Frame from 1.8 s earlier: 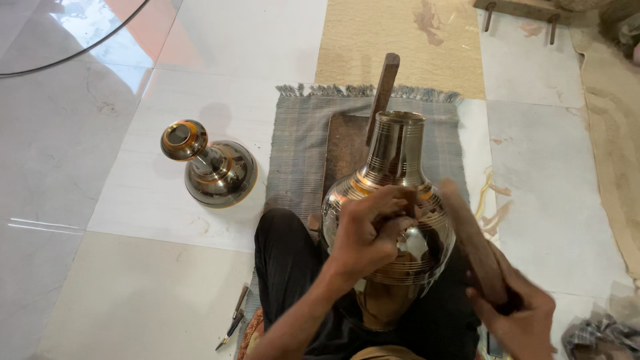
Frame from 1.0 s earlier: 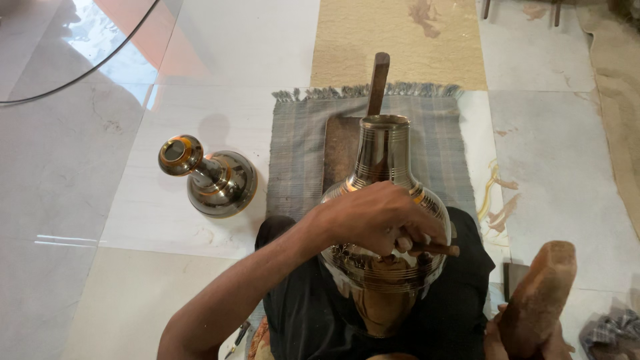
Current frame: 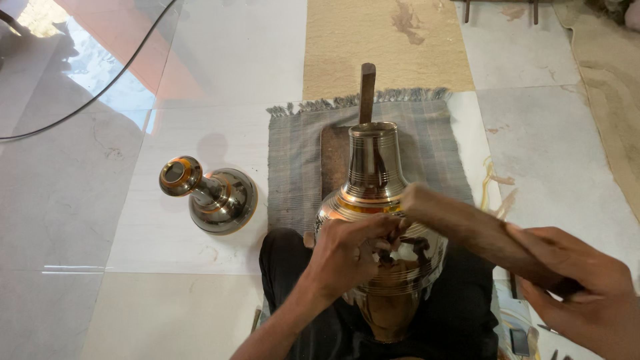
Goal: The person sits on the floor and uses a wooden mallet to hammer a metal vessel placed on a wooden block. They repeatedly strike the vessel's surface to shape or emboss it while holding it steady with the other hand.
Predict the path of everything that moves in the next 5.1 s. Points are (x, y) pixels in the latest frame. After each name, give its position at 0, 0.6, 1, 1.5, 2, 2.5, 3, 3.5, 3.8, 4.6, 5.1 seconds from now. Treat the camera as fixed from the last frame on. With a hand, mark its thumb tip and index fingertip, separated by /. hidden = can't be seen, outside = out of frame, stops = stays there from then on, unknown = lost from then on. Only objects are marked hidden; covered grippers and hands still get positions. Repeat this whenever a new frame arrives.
wooden mallet stick: (500, 245) (481, 217) (460, 212) (431, 220) (427, 218) (491, 269) (499, 314) (482, 296) (533, 307) (493, 247) (412, 222)
small metal engraving chisel: (394, 232) (383, 236) (360, 240) (369, 242) (378, 244) (391, 251) (421, 278) (408, 249) (411, 261) (382, 246) (358, 254)
left hand: (375, 239)/(403, 219) (366, 235)/(380, 212) (357, 243)/(352, 224) (355, 251)/(346, 227) (363, 251)/(374, 235) (380, 260)/(409, 236) (394, 273)/(426, 273) (379, 251)/(416, 242) (376, 261)/(422, 259) (361, 255)/(384, 232) (348, 258)/(353, 241)
right hand: (517, 283)/(502, 223) (508, 252)/(480, 184) (523, 250)/(462, 196) (481, 241)/(393, 204) (481, 257)/(423, 195) (532, 302)/(522, 261) (505, 317)/(504, 298) (499, 286)/(479, 293) (504, 291)/(499, 286) (526, 284)/(506, 219) (480, 240)/(391, 207)

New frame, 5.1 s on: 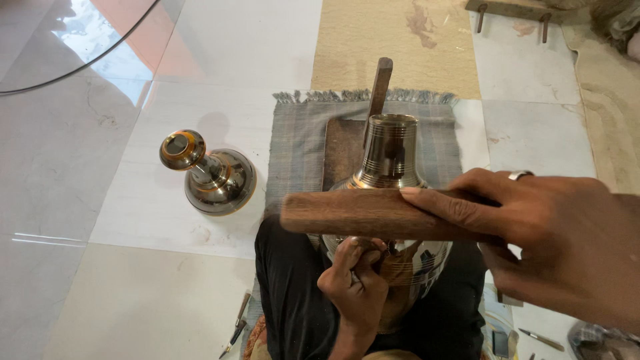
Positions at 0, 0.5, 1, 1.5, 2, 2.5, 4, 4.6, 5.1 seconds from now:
wooden mallet stick: (430, 215) (479, 203) (418, 191) (465, 220) (518, 245) (528, 295) (536, 309) (468, 273) (488, 294)
small metal engraving chisel: (368, 245) (373, 235) (376, 238) (392, 237) (407, 235) (420, 242) (431, 255) (404, 238) (410, 253)
left hand: (357, 248)/(364, 231) (372, 240)/(366, 224) (366, 249)/(368, 227) (375, 240)/(385, 230) (379, 244)/(409, 224) (391, 249)/(431, 234) (389, 252)/(442, 254) (385, 243)/(415, 226) (384, 251)/(423, 245)
right hand: (497, 237)/(409, 199) (498, 229)/(417, 188) (469, 220)/(390, 173) (495, 245)/(439, 192) (520, 292)/(506, 230) (529, 328)/(541, 280) (490, 328)/(506, 291) (483, 314)/(493, 274) (493, 313)/(502, 270)

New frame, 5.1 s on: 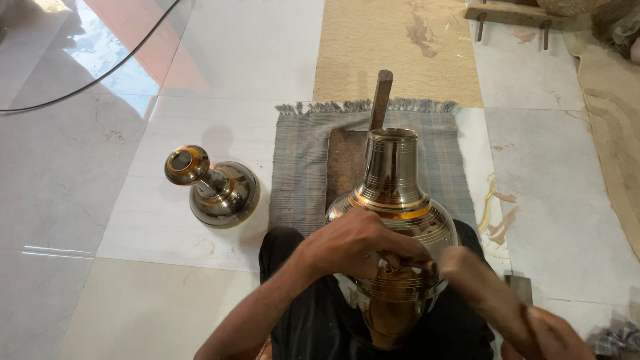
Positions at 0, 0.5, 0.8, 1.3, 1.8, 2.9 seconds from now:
wooden mallet stick: (497, 305) (483, 242) (443, 208) (446, 209) (427, 189) (468, 263)
small metal engraving chisel: (415, 264) (388, 245) (376, 247) (365, 250) (361, 249) (393, 230)
left hand: (389, 261)/(428, 257) (372, 241)/(394, 225) (364, 244)/(377, 232) (356, 259)/(358, 235) (358, 254)/(354, 238) (393, 240)/(399, 217)
right hand: (502, 325)/(511, 280) (531, 284)/(514, 217) (516, 240)/(442, 196) (498, 230)/(393, 199) (463, 214)/(378, 182) (470, 303)/(476, 247)

